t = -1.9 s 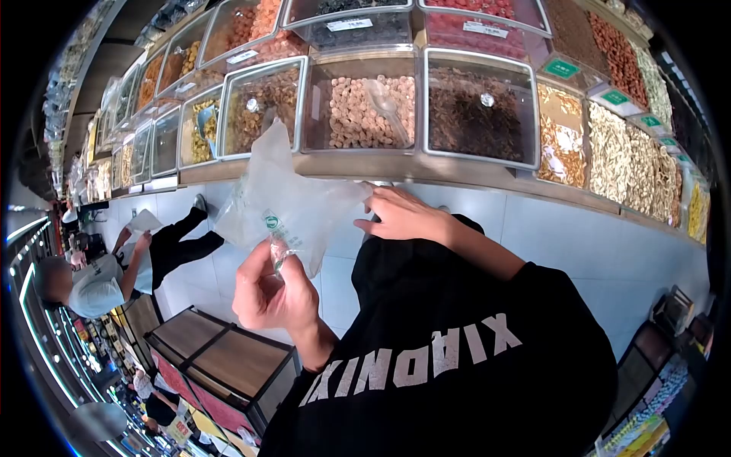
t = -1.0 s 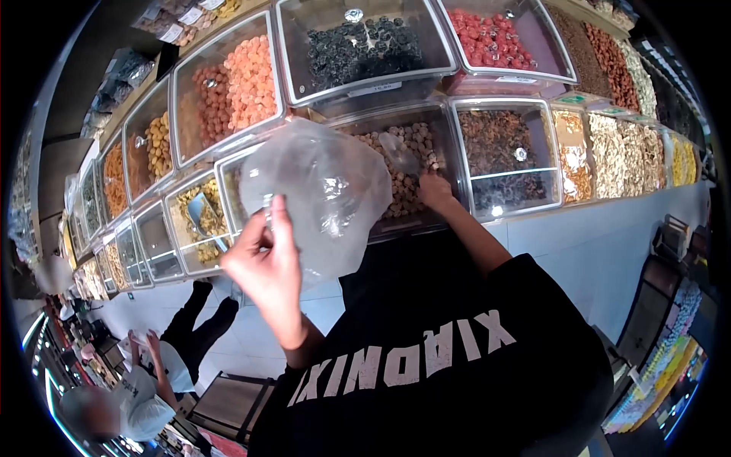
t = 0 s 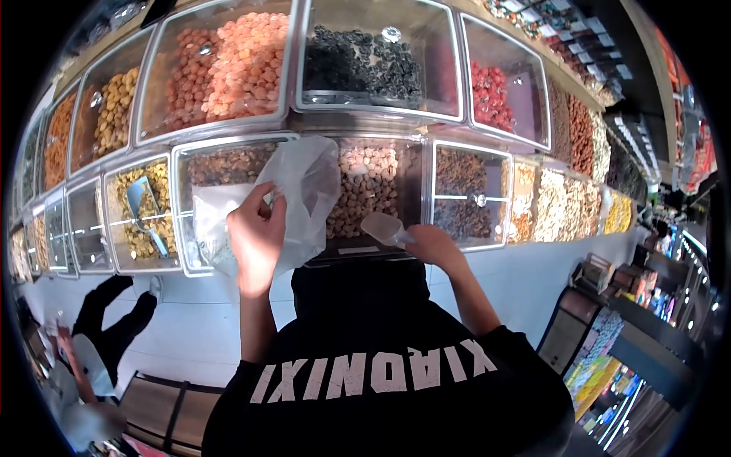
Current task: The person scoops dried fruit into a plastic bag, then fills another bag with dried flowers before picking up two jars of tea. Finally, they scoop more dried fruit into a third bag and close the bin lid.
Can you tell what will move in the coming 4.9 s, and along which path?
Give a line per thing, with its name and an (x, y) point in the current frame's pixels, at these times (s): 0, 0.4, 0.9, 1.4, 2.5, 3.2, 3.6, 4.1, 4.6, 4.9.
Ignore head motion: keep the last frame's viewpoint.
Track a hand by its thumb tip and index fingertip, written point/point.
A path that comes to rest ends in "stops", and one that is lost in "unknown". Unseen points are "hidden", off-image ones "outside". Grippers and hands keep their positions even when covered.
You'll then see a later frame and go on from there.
translucent plastic bag: (292, 203) (289, 228) (308, 241) (299, 245) (332, 245) (375, 261) (318, 220) (289, 217) (319, 238) (348, 236)
clear plastic scoop: (385, 230) (385, 234) (365, 204) (352, 184) (439, 242) (412, 242) (414, 236) (349, 190) (388, 208) (428, 210)
left hand: (277, 198)/(271, 185) (285, 229)/(278, 219) (291, 243)/(284, 234) (299, 250)/(296, 242) (410, 233)/(407, 219) (314, 244)/(341, 257) (218, 239)/(235, 215) (187, 243)/(193, 216) (223, 248)/(245, 236) (273, 229)/(288, 213)
right hand: (408, 246)/(412, 237) (403, 252)/(409, 243) (373, 226)/(379, 220) (355, 197)/(362, 203) (471, 266)/(474, 278) (455, 276)/(470, 272) (437, 256)/(444, 256) (357, 198)/(362, 199) (409, 233)/(402, 237) (461, 252)/(454, 262)

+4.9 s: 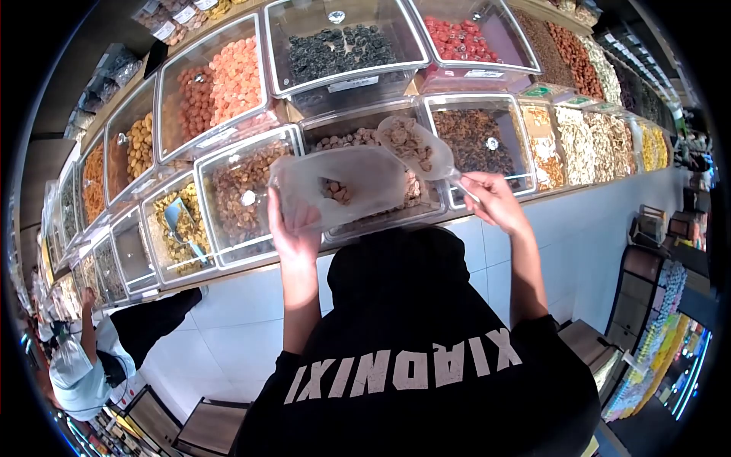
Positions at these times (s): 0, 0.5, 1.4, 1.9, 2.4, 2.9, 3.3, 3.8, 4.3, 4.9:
translucent plastic bag: (340, 186) (340, 194) (350, 213) (349, 195) (348, 180) (354, 207) (352, 210) (352, 204) (360, 189) (346, 197)
clear plastic scoop: (417, 147) (367, 187) (360, 159) (399, 142) (379, 176) (406, 195) (368, 154) (382, 153) (401, 159) (420, 151)
left hand: (267, 189)/(280, 175) (278, 194)/(293, 186) (294, 237)/(300, 213) (297, 201)/(291, 176) (303, 195)/(298, 174) (309, 258)/(293, 224) (311, 262)/(297, 227) (311, 246)/(295, 209) (329, 203)/(309, 168) (317, 241)/(294, 209)
right hand: (463, 179)/(461, 194) (400, 215)/(402, 200) (368, 167)/(373, 169) (442, 178)/(434, 180) (425, 212)/(422, 192) (424, 199)/(431, 197) (375, 170)/(380, 171) (419, 179)/(410, 181) (464, 209)/(453, 182) (456, 186)/(455, 178)

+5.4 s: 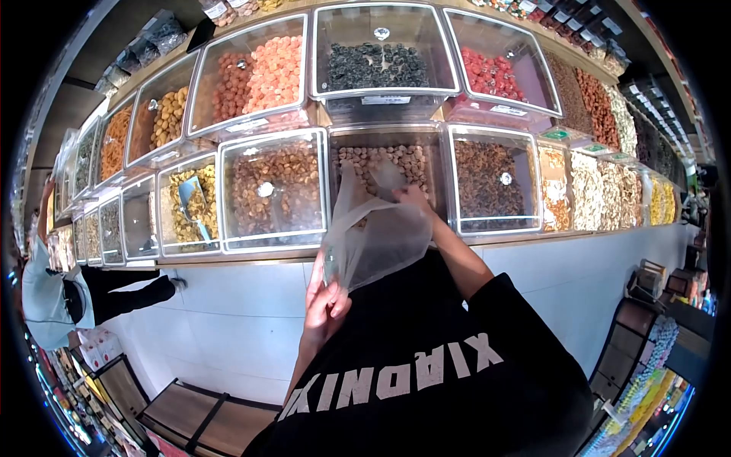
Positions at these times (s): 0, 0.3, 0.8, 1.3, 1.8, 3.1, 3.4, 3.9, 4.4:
translucent plastic bag: (371, 232) (382, 227) (391, 209) (369, 204) (369, 205) (379, 215) (382, 224) (370, 216) (361, 229)
clear plastic scoop: (389, 178) (377, 174) (433, 186) (382, 203) (428, 173) (415, 175) (411, 215) (425, 190) (386, 173)
left hand: (334, 282)/(326, 249) (340, 268)/(345, 236) (346, 189)/(347, 163) (330, 207)/(328, 176) (329, 249)/(341, 228) (354, 197)/(359, 207) (350, 180)/(363, 180) (315, 201)/(330, 193) (310, 227)/(325, 217)
right hand: (392, 192)/(395, 198) (398, 196)/(395, 202) (483, 230)/(467, 213) (408, 238)/(405, 215) (463, 202)/(457, 201) (454, 210)/(442, 205) (462, 253)/(450, 235) (479, 233)/(469, 218) (395, 187)/(397, 196)

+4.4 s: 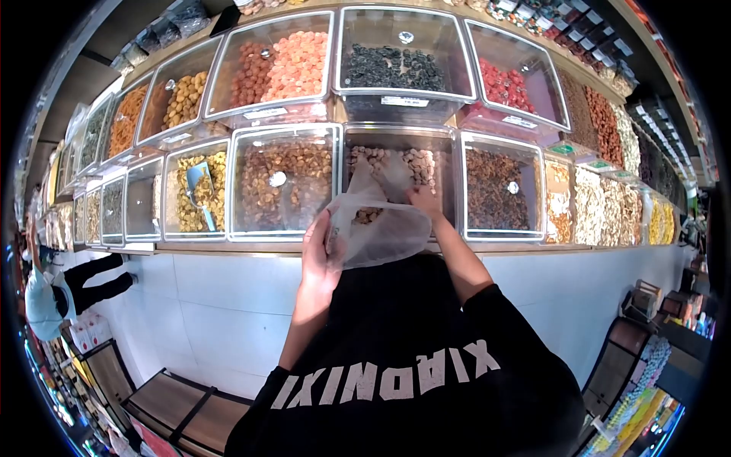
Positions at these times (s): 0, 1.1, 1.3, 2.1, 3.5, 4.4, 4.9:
translucent plastic bag: (375, 223) (392, 210) (386, 203) (384, 213) (389, 208) (378, 210) (384, 214)
clear plastic scoop: (396, 174) (410, 195) (428, 181) (391, 175) (423, 198) (394, 178) (425, 167)
left hand: (324, 216)/(340, 208) (348, 169)/(361, 159) (332, 182)/(347, 167) (332, 214)/(344, 203) (344, 195)/(349, 182) (352, 234)/(360, 234) (337, 192)/(350, 186)
right hand: (404, 188)/(405, 198) (458, 246)/(460, 218) (467, 236)/(469, 212) (393, 187)/(389, 193) (466, 242)/(462, 218) (391, 193)/(385, 183) (461, 203)/(449, 202)

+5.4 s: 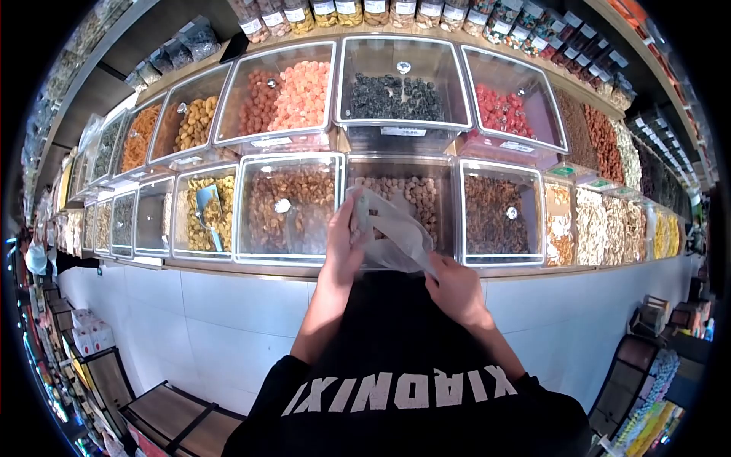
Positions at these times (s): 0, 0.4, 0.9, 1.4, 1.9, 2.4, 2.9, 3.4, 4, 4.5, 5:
translucent plastic bag: (388, 232) (389, 235) (400, 239) (441, 228) (530, 179) (501, 192) (510, 193) stops
clear plastic scoop: (400, 234) (427, 215) (416, 213) (407, 211) (399, 209) stops
clear bin lid with knob: (288, 207) (288, 207) (288, 207) (288, 207) (288, 207) (288, 207) (288, 207) (287, 209) (342, 227) (402, 210) (399, 208)
left hand: (350, 200)/(362, 191) (335, 224)/(348, 216) (377, 235)/(385, 223) (443, 255)/(417, 208) (498, 198)/(505, 186) (486, 250)/(484, 236) (348, 319)/(345, 313) (235, 239)/(226, 235) (288, 251)/(279, 243) (378, 253)/(359, 228) (380, 250)/(357, 228)
right hand: (430, 277)/(432, 256) (454, 242)/(458, 245) (390, 252)/(396, 215) (439, 227)/(432, 208) (534, 198)/(533, 186) (520, 190)/(540, 182) (442, 275)/(454, 247) (282, 224)/(289, 202) (328, 228)/(339, 221) (396, 213)/(400, 193) (395, 209)/(399, 190)

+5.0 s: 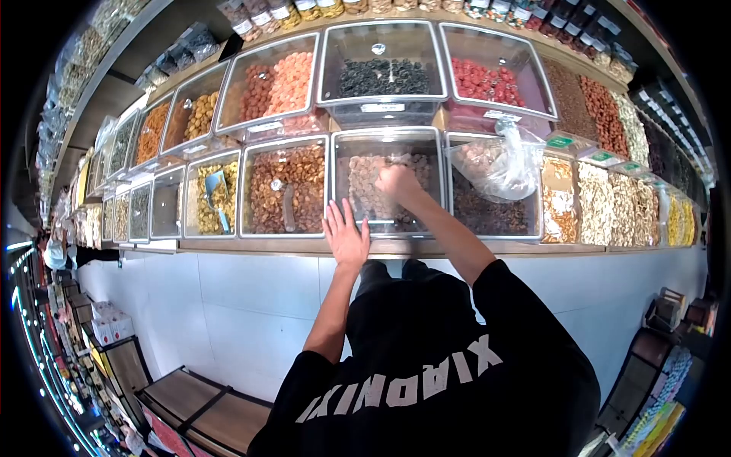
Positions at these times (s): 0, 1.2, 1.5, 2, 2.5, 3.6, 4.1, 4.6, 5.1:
left hand: (364, 220)/(342, 199) (378, 292)/(371, 275) (354, 333)/(354, 334) (379, 335)/(374, 335) (394, 317)/(392, 320) (399, 316)/(395, 316) (402, 280)/(403, 278) (508, 196)/(498, 150) (515, 206)/(516, 178)
right hand: (380, 181)/(384, 164) (401, 270)/(405, 252) (452, 299)/(457, 300) (464, 359)/(470, 358) (468, 370)/(469, 372) (518, 161)/(548, 144) (514, 156)/(514, 150) (506, 152)/(510, 162) (527, 183)/(548, 172)

